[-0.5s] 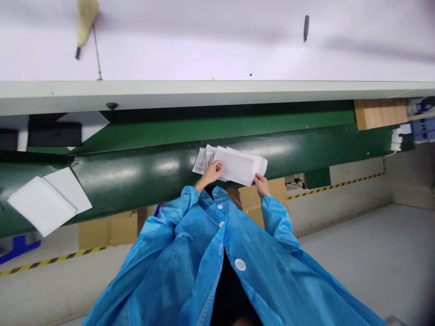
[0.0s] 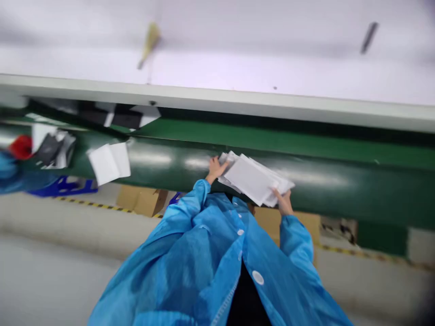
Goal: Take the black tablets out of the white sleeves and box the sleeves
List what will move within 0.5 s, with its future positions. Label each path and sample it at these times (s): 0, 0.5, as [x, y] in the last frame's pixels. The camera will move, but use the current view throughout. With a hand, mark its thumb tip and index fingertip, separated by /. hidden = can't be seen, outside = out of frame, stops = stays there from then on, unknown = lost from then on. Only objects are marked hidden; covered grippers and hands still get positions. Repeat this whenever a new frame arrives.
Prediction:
right hand: [271, 189]/[280, 185] [256, 186]/[256, 178]

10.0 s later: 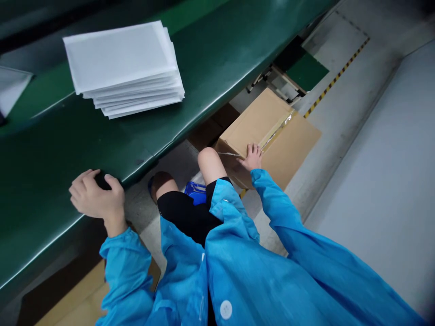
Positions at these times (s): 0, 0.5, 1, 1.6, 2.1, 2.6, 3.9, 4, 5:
black tablet: hidden outside outside outside outside outside [2, 88] [2, 86] outside
white sleeve: [12, 88] [12, 88] [12, 88] [12, 88] [12, 88] [12, 88] [12, 88] [12, 88] outside
left hand: [112, 178]/[101, 172] [111, 177]/[100, 171] [110, 177]/[101, 172] [111, 177]/[102, 171] [109, 178]/[101, 172] [88, 167]/[86, 160] [56, 103]/[65, 98] [55, 103]/[58, 97] [52, 106]/[65, 104]
right hand: [238, 156]/[248, 145] [236, 155]/[247, 144] [234, 150]/[246, 140] [235, 148]/[245, 141] [228, 174]/[228, 172] [233, 184]/[234, 187] [57, 81]/[68, 88] [62, 85]/[71, 88] [68, 105]/[61, 86]

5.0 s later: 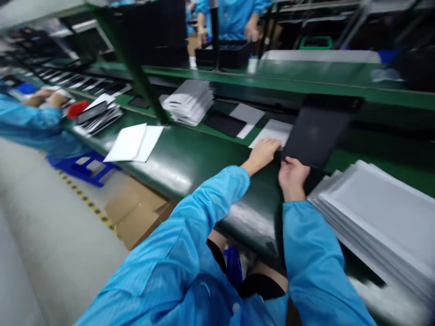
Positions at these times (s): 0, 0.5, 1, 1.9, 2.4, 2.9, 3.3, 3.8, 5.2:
black tablet: [319, 131] [286, 152] [279, 172] [274, 235] [289, 269] [274, 282] hidden hidden hidden
white sleeve: [273, 135] [229, 186] [227, 191] [209, 191] [217, 195] [229, 205] [286, 249] hidden [307, 242]
black tablet: [225, 123] [225, 123] [225, 123] [225, 123] [225, 123] [225, 123] [225, 123] [225, 123] [279, 179]
white sleeve: [247, 118] [247, 118] [247, 118] [247, 118] [247, 118] [247, 118] [247, 118] [247, 118] [275, 130]
left hand: [273, 147]/[279, 151] [243, 207]/[242, 206] [236, 209]/[241, 206] [226, 204]/[231, 201] [240, 205]/[245, 202] [246, 223]/[252, 225] [307, 306]/[310, 306] [246, 147]/[251, 140] [256, 152]/[260, 146]
right hand: [284, 159]/[298, 151] [274, 180]/[285, 165] [266, 190]/[274, 185] [272, 254]/[282, 235] [280, 281]/[296, 257] [269, 284]/[274, 257] [269, 280]/[270, 274] unknown

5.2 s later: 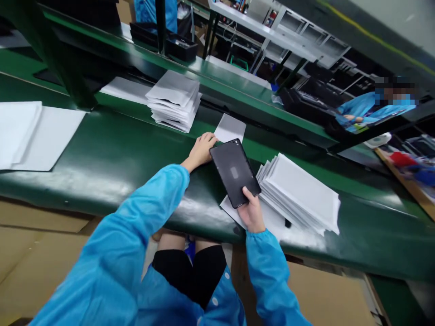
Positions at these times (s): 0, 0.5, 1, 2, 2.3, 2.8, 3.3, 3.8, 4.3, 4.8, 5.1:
black tablet: [235, 172] [231, 180] [234, 164] [224, 214] [219, 216] [215, 221] [213, 228] [209, 236] [211, 238] [215, 236] [219, 230]
white sleeve: [230, 129] [234, 131] [222, 144] [184, 182] [182, 184] [185, 180] [183, 174] [185, 178] [201, 175] [198, 179] [208, 185]
left hand: [213, 150]/[216, 144] [230, 140]/[229, 144] unknown
right hand: [241, 186]/[244, 178] [242, 188]/[241, 180] [250, 191]/[251, 180] [248, 257]/[245, 236] [248, 260]/[244, 238] [252, 265]/[243, 249] [246, 275]/[238, 256] [242, 288]/[235, 270] [246, 291]/[237, 272] [243, 279]/[238, 265] [249, 273]/[243, 253]

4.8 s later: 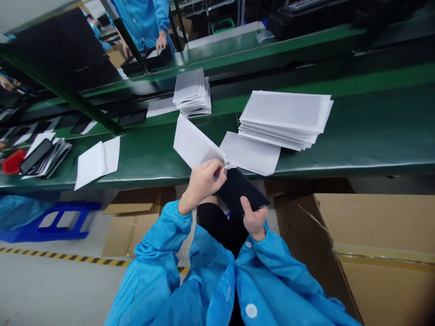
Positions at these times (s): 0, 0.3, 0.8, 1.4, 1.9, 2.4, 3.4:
white sleeve: [197, 147] [211, 150] [224, 172] [216, 188] [217, 198] [241, 184] [255, 153]
left hand: [224, 169]/[222, 175] [221, 181]/[219, 183] [230, 200]/[230, 203] [219, 187]/[219, 187] [191, 199]/[191, 200] [211, 180]/[207, 181] [241, 163]/[235, 146]
right hand: [239, 195]/[241, 193] [246, 192]/[247, 186] [240, 191]/[243, 181] [238, 193]/[244, 190] [235, 197]/[234, 192] [272, 189]/[263, 184] [257, 175]/[266, 160]

